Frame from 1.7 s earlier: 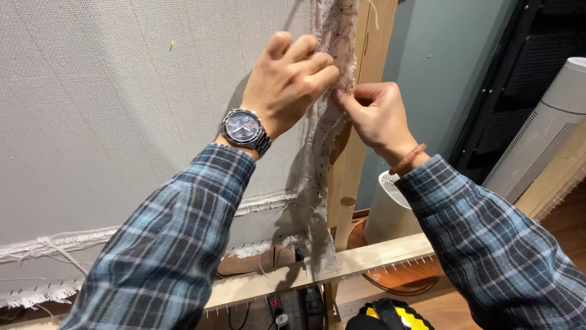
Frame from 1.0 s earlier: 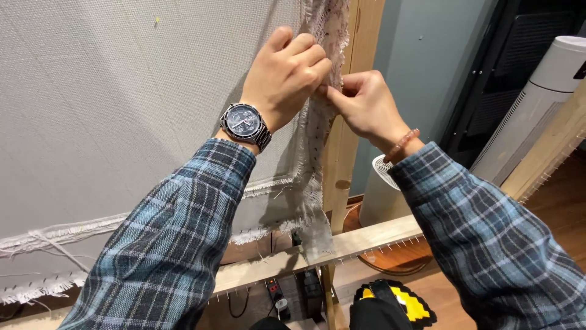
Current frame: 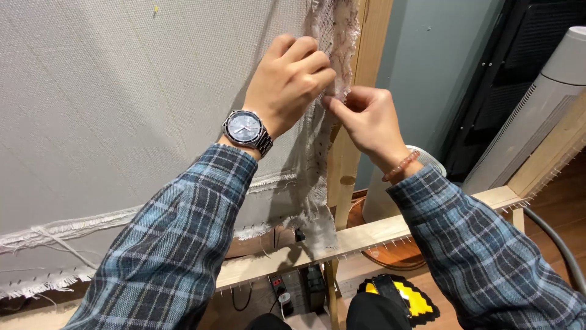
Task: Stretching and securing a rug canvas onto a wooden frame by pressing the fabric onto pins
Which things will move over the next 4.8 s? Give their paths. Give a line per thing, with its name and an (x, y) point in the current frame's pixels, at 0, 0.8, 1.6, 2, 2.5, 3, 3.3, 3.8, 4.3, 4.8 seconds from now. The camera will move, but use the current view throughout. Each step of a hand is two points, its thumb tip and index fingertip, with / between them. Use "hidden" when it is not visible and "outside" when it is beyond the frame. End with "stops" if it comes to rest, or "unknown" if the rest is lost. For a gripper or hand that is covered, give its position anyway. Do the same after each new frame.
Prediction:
white woven rug canvas: (151, 117) (163, 115) (156, 121) (160, 125) (161, 124) (167, 120) (168, 125) (171, 130) (164, 131) (173, 137)
left hand: (324, 69)/(319, 81) (320, 72)/(320, 82) (323, 82)/(313, 84) (329, 96)/(325, 94) (324, 94)/(318, 99) (324, 92)/(318, 96) (318, 105)/(321, 105) (316, 104)/(315, 113) (316, 109)/(319, 108) (315, 121)/(318, 124)
right hand: (325, 99)/(361, 116) (332, 95)/(368, 112) (329, 94)/(356, 118) (330, 99)/(347, 122) (329, 110)/(356, 129) (331, 107)/(355, 127) (331, 108)/(354, 130) (325, 124)/(357, 140) (325, 121)/(354, 141) (320, 137)/(346, 152)

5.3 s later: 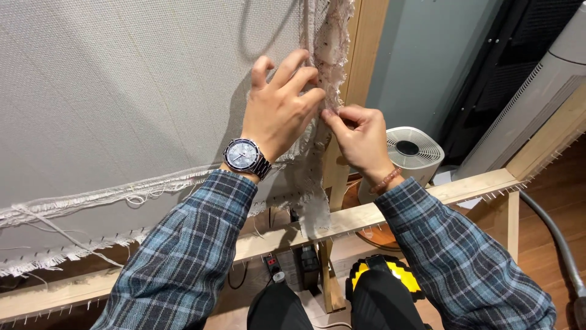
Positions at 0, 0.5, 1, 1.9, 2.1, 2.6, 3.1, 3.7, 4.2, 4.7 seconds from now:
white woven rug canvas: (156, 106) (156, 105) (158, 110) (157, 106) (159, 109) (157, 115) (156, 114) (164, 116) stops
left hand: (318, 97)/(315, 99) (310, 98)/(313, 100) (312, 108)/(312, 108) (312, 113)/(313, 110) (312, 123)/(312, 121) (312, 119)/(310, 124) (313, 117)/(312, 121) (315, 134)/(312, 132) (315, 130)/(313, 133) (317, 127)/(313, 133)
right hand: (324, 111)/(346, 135) (321, 109)/(331, 129) (319, 126)/(327, 142) (322, 125)/(321, 128) (324, 127)/(321, 132) (321, 141)/(319, 150) (322, 136)/(317, 135) (314, 145)/(319, 155) (320, 150)/(321, 162) (322, 145)/(318, 146)

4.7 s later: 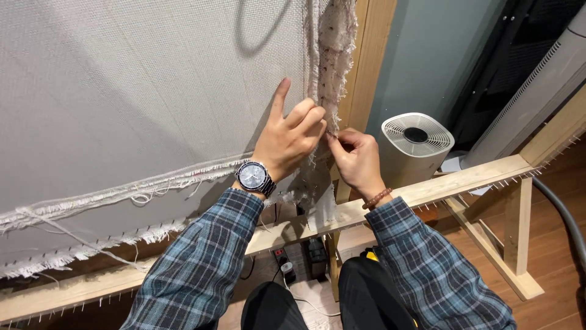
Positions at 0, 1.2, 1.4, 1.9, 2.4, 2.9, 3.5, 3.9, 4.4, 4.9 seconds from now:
white woven rug canvas: (161, 110) (169, 117) (169, 122) (168, 122) (166, 117) (175, 120) (171, 129) (169, 131) (167, 132) (175, 128)
left hand: (325, 119)/(321, 125) (320, 141)/(314, 139) (315, 139)/(314, 139) (320, 137)/(316, 139) (315, 136)/(314, 141) (316, 148)/(314, 147) (316, 145)/(315, 148) (315, 144)/(314, 147) (319, 146)/(313, 149) (320, 149)/(316, 147)
right hand: (330, 138)/(325, 139) (319, 147)/(330, 160) (318, 150)/(327, 164) (328, 154)/(324, 157) (326, 146)/(324, 149) (319, 158)/(324, 159) (318, 165)/(325, 170) (316, 161)/(328, 175) (326, 158)/(330, 173) (324, 154)/(329, 166)

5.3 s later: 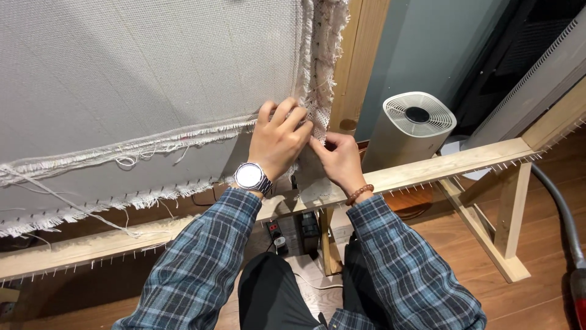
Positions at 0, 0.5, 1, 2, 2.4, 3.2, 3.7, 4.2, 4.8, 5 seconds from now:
white woven rug canvas: (157, 93) (155, 96) (162, 93) (168, 94) (170, 95) (169, 98) (168, 107) (170, 108) stops
left hand: (310, 125)/(306, 125) (313, 124)/(308, 124) (308, 123)/(305, 124) (313, 121)/(310, 123) (305, 123)/(303, 120) (307, 132)/(303, 133) (292, 147)/(293, 143) (291, 169)/(288, 162) stops
right hand: (311, 139)/(319, 154) (316, 140)/(312, 142) (317, 135)/(315, 142) (315, 139)/(310, 140) (315, 136)/(313, 137) (311, 136)/(309, 139) (304, 157)/(309, 157) (299, 168)/(305, 158) (297, 167)/(310, 182) (302, 165)/(313, 185)

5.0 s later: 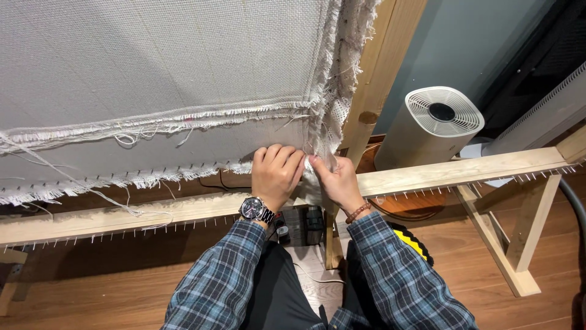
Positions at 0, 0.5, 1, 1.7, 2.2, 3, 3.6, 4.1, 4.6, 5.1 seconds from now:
white woven rug canvas: (172, 88) (178, 92) (177, 97) (176, 99) (180, 98) (178, 100) (175, 101) (173, 102) (179, 101) (183, 99)
left hand: (303, 157)/(301, 154) (303, 155)/(301, 151) (305, 161)/(296, 165) (306, 160)/(302, 174) (307, 163)/(308, 156) (296, 163)/(289, 166) (291, 170)/(291, 176) (313, 156)/(309, 173) (309, 159)/(308, 178) (312, 161)/(311, 182)
right hand: (314, 158)/(324, 181) (314, 154)/(327, 172) (321, 155)/(324, 154) (320, 157)/(330, 167) (312, 156)/(336, 175) (314, 157)/(337, 176) (314, 157)/(341, 173) (320, 158)/(341, 172) (321, 159)/(340, 172) (316, 151)/(338, 167)

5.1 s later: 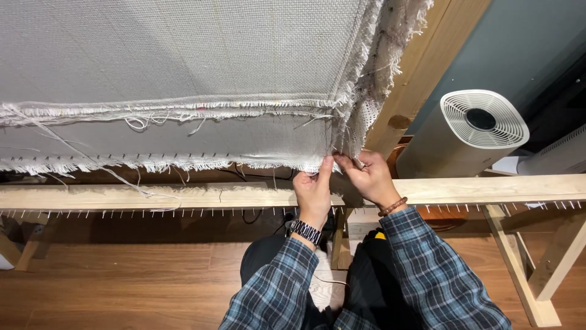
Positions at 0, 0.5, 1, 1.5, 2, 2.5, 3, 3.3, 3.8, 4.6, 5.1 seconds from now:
white woven rug canvas: (196, 84) (200, 82) (196, 84) (172, 88) (154, 72) (162, 75) (140, 72) (170, 27) stops
left hand: (328, 164)/(324, 186) (328, 163)/(328, 181) (330, 155)/(331, 160) (330, 175)/(324, 175) (320, 127)/(285, 82) (330, 111)/(296, 60) (268, 77)/(213, 15) (244, 111)/(200, 55) (195, 136)/(111, 87) unknown
right hand: (334, 155)/(356, 175) (337, 155)/(353, 174) (335, 159)/(351, 175) (332, 147)/(345, 156) (328, 147)/(342, 150) (323, 147)/(344, 155) (327, 146)/(357, 165) (350, 134)/(378, 139) (224, 92)/(182, 60) unknown

